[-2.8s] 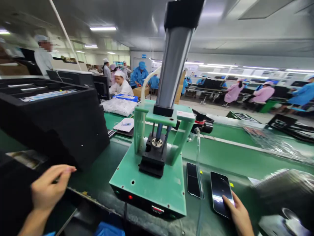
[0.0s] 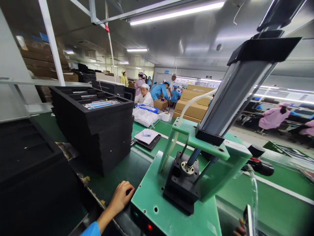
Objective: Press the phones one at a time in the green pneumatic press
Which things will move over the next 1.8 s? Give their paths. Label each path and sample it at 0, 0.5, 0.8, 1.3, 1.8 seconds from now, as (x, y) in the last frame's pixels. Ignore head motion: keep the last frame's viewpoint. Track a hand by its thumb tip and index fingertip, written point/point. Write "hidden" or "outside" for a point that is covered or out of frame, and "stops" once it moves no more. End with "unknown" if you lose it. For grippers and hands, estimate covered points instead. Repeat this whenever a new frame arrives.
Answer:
left hand: (135, 188)/(135, 193) (138, 182)/(139, 186) (170, 227)/(176, 198) (170, 235)/(179, 201) (168, 235)/(176, 207)

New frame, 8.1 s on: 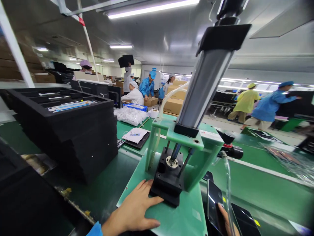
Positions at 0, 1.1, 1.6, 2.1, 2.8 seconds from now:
black-screen smartphone: (215, 206) (218, 203) outside outside (167, 175)
black-screen smartphone: hidden hidden (166, 190) outside (92, 204)
left hand: (158, 231)/(164, 200) (163, 209)/(158, 189) (172, 186)/(169, 180) outside (79, 228)/(92, 210)
right hand: (214, 208)/(212, 204) (220, 200)/(216, 201) outside (184, 229)/(179, 213) (167, 175)/(169, 173)

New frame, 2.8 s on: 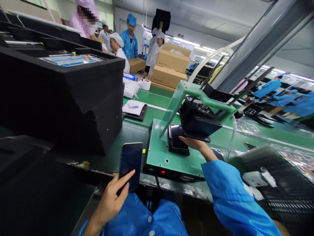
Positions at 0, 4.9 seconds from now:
left hand: (128, 183)/(133, 170) (142, 166)/(139, 170)

